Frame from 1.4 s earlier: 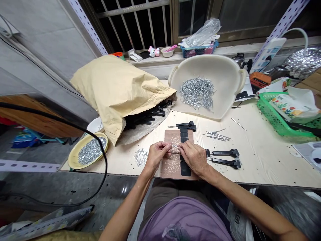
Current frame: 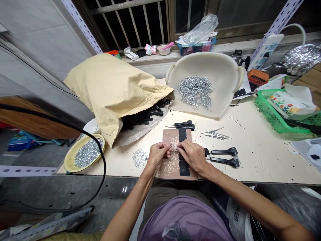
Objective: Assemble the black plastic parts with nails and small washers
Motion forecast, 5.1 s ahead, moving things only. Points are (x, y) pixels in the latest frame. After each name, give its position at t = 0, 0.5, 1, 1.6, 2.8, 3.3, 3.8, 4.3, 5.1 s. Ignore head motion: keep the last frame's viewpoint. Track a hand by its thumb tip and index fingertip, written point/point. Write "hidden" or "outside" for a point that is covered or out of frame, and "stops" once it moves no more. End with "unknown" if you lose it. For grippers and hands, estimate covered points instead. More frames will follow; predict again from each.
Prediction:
black plastic part with nails: (196, 151) (194, 152) (203, 137) (202, 151) (213, 150) (223, 153) (213, 155) stops
black plastic part with nails: (183, 123) (183, 123) (183, 123) (183, 123) (183, 123) (183, 123) (181, 122) (183, 116) (187, 153)
left hand: (172, 144)/(171, 147) (174, 144)/(172, 147) (172, 141)/(172, 137) (169, 141)/(169, 136) (168, 142)/(169, 137) (168, 142)/(170, 137) (146, 147)/(149, 142) (147, 155)/(149, 153) (151, 154)/(152, 156)
right hand: (179, 148)/(179, 148) (179, 148)/(179, 150) (190, 134)/(190, 135) (188, 146)/(188, 150) (199, 149)/(199, 150) (210, 151)/(210, 153) (176, 124)/(175, 124) (175, 118)/(175, 118) (175, 151)/(170, 149)

